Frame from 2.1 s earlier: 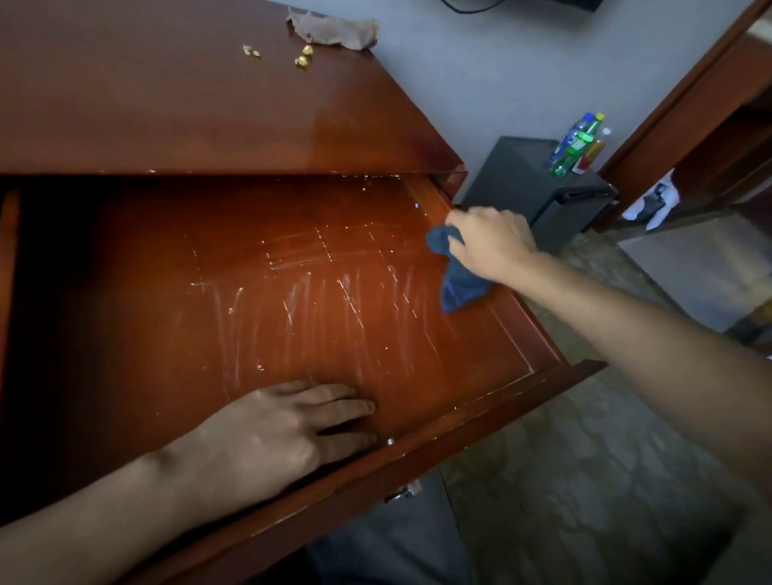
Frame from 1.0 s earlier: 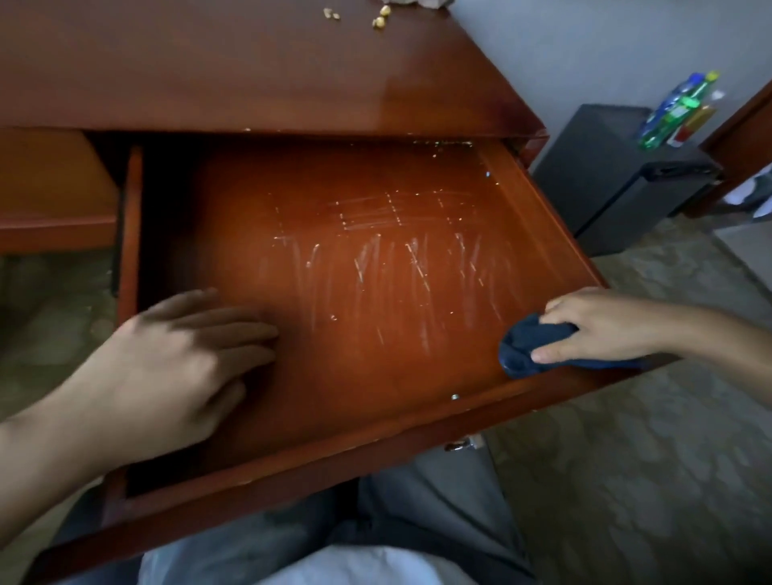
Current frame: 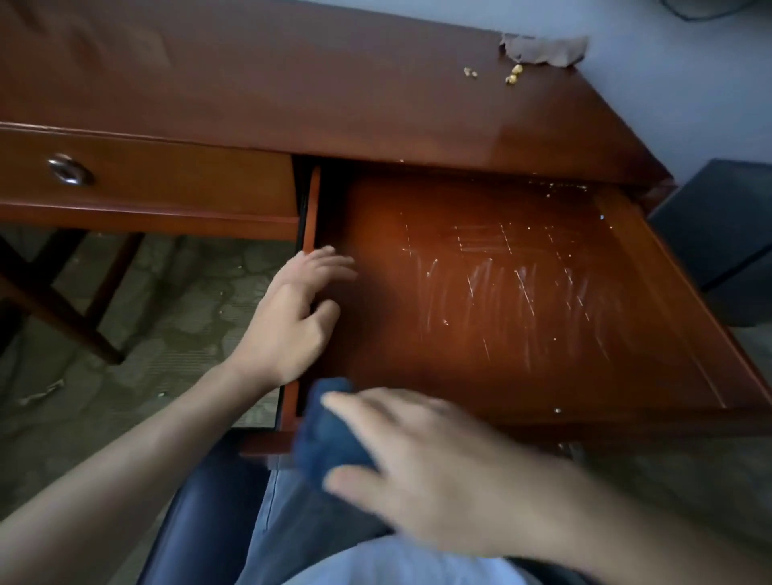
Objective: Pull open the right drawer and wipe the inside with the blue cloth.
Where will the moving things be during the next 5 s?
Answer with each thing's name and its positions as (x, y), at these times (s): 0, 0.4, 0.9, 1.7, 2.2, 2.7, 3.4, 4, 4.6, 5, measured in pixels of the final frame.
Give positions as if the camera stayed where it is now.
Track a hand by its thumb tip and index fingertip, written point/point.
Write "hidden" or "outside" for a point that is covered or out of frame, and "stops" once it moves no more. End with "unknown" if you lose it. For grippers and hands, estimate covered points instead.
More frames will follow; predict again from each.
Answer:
blue cloth: (328, 434) (370, 252) (290, 251) (362, 153) (653, 183) (669, 256) (716, 392) (698, 407) (659, 349) (641, 300)
left hand: (325, 308)/(357, 277) (316, 311)/(308, 245) (310, 310)/(268, 243) (337, 313)/(330, 228) (455, 176)/(457, 133) (476, 175)/(464, 132) (486, 221)/(480, 186) (571, 451)/(536, 432) (547, 461)/(564, 407) (548, 455)/(571, 404)
right hand: (331, 467)/(333, 394) (366, 256)/(358, 222) (293, 276)/(290, 270) (398, 167)/(365, 144) (660, 199)/(682, 188) (664, 247)/(683, 260) (726, 408)/(724, 407) (718, 404)/(706, 420) (631, 349)/(646, 328) (626, 280)/(638, 272)

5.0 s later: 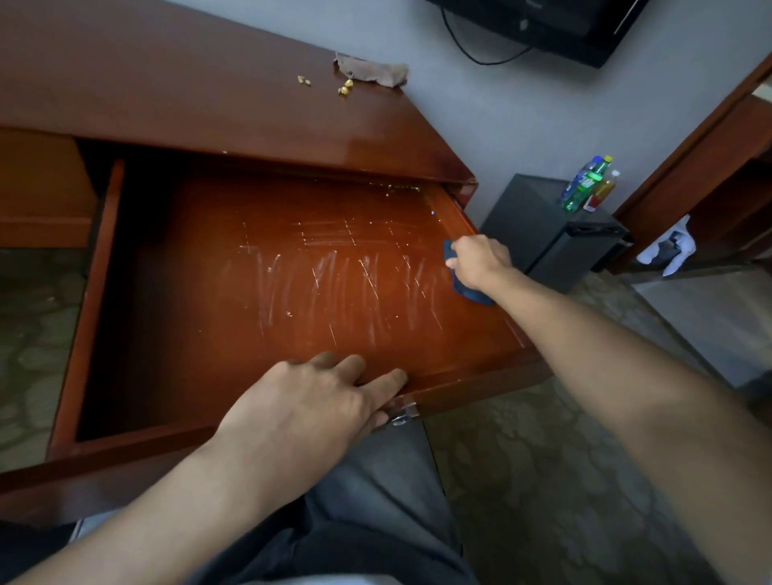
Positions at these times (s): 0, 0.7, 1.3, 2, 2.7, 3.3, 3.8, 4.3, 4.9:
blue cloth: (463, 277) (451, 288) (419, 316) (439, 343) (340, 332) (247, 352) (211, 314) (394, 366) (246, 404)
left hand: (382, 415)/(399, 365) (389, 423)/(419, 358) (366, 430)/(387, 373) (320, 425)/(292, 400) (177, 329)/(187, 309) (123, 326)/(141, 244) (119, 293)/(128, 225) (146, 291)/(139, 252) (171, 351)/(201, 345)
right hand: (450, 261)/(459, 254) (428, 282)/(428, 275) (388, 298)/(387, 291) (438, 361)/(409, 348) (325, 344)/(306, 316) (225, 345)/(207, 336) (190, 312)/(170, 299) (384, 368)/(359, 382) (282, 397)/(261, 407)

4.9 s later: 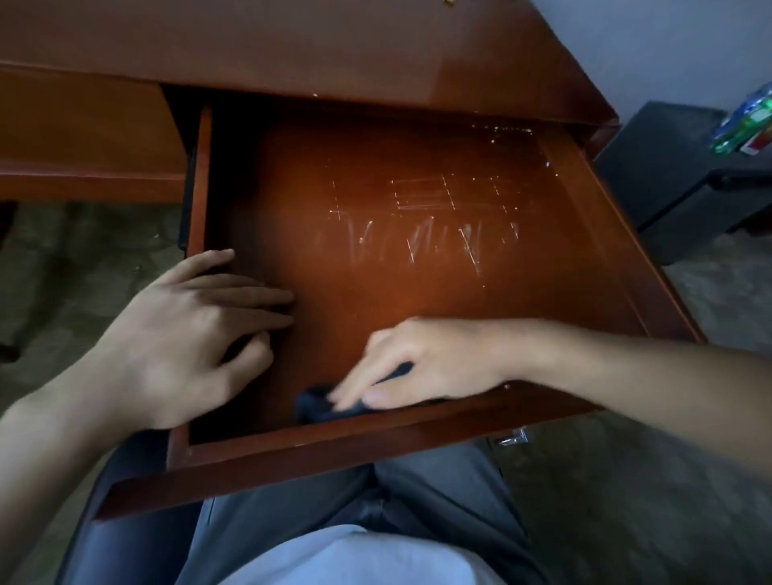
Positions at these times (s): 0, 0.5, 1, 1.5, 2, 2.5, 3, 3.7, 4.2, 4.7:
blue cloth: (338, 399) (448, 383) (551, 368) (512, 339) (506, 293) (527, 286) (533, 284) (517, 354) (584, 221) (556, 255)
left hand: (264, 340)/(292, 326) (267, 334)/(296, 321) (319, 348)/(340, 324) (407, 383)/(449, 339) (400, 378)/(433, 333) (399, 378)/(431, 334) (402, 373)/(431, 333) (477, 370)/(467, 319) (481, 375)/(492, 326) (499, 367)/(524, 309)

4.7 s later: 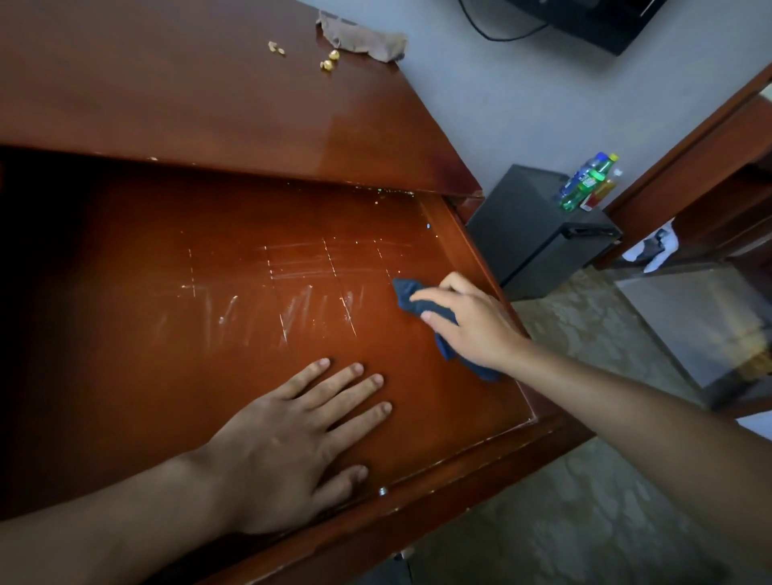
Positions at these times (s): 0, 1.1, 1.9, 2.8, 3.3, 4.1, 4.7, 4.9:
blue cloth: (437, 320) (380, 246) (426, 277) (386, 255) (372, 301) (431, 300) (463, 332) (445, 289)
left hand: (376, 464)/(402, 391) (375, 464)/(401, 390) (371, 463)/(394, 388) (370, 464)/(395, 392) (371, 465)/(396, 394) (360, 468)/(373, 405) (363, 462)/(376, 402) (364, 458)/(376, 401)
right hand: (423, 311)/(414, 292) (380, 249)/(366, 234) (423, 254)/(416, 232) (380, 259)/(369, 246) (386, 316)/(369, 293) (420, 263)/(423, 266) (442, 313)/(454, 285) (435, 262)/(441, 253)

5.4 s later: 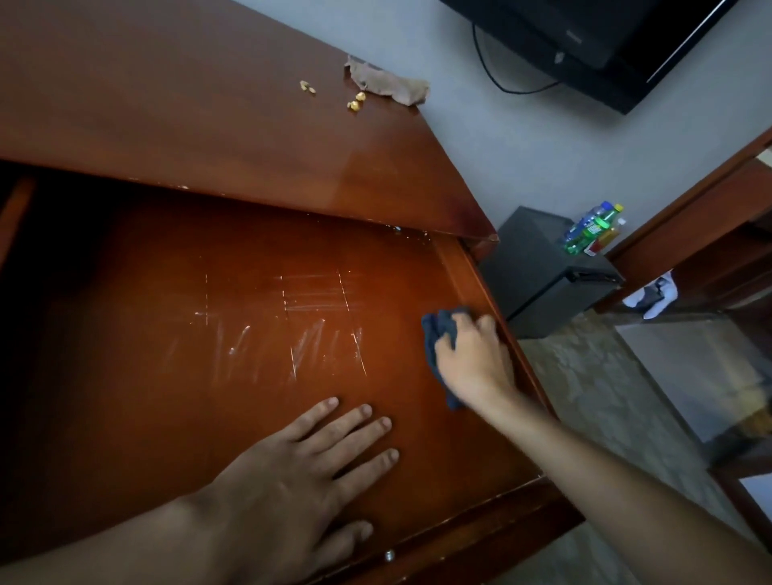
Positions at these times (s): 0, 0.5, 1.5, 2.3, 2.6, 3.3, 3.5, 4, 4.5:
blue cloth: (442, 346) (408, 273) (358, 273) (400, 308) (361, 382) (390, 385) (198, 479) (423, 336) (344, 329)
left hand: (362, 519)/(375, 453) (377, 518)/(410, 442) (380, 515)/(410, 440) (378, 519)/(406, 438) (339, 517)/(370, 440) (94, 416)/(111, 422) (93, 388)/(40, 439) (111, 486)/(124, 413) (123, 488)/(138, 409)
right hand: (448, 328)/(456, 310) (405, 281)/(407, 267) (353, 280)/(348, 265) (392, 302)/(395, 280) (345, 387)/(344, 363) (387, 389)/(379, 359) (199, 485)/(176, 447) (423, 336)/(413, 313) (349, 333)/(336, 313)

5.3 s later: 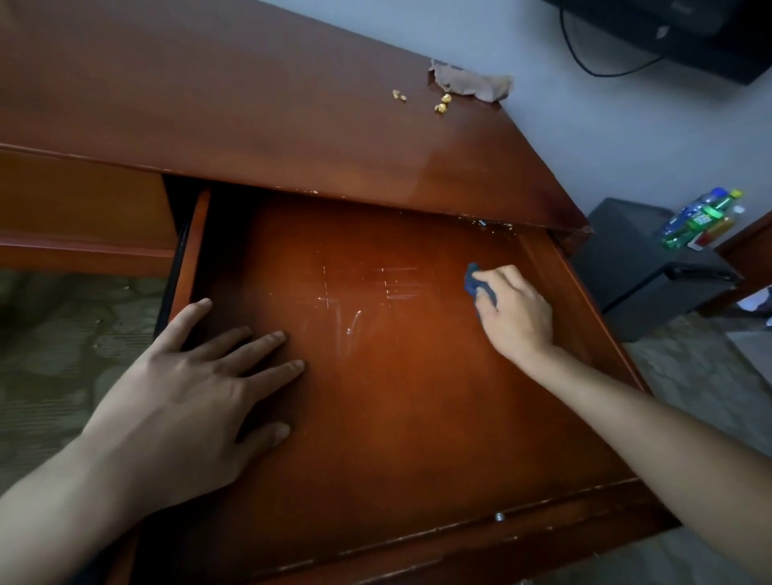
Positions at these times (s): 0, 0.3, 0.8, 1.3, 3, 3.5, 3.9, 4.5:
blue cloth: (478, 285) (335, 419) (324, 376) (330, 294) (440, 354) (255, 442) (476, 283) (293, 295)
left hand: (279, 428)/(283, 372) (279, 432)/(280, 374) (280, 433)/(282, 376) (249, 391)/(247, 379) (204, 329)/(221, 290) (219, 373)/(234, 309) (358, 412)/(333, 331) (310, 394)/(295, 408)
right hand: (479, 289)/(475, 275) (341, 425)/(316, 405) (336, 383)/(314, 356) (337, 312)/(321, 287) (440, 341)/(410, 310) (245, 454)/(227, 395) (475, 282)/(479, 261) (309, 311)/(302, 279)

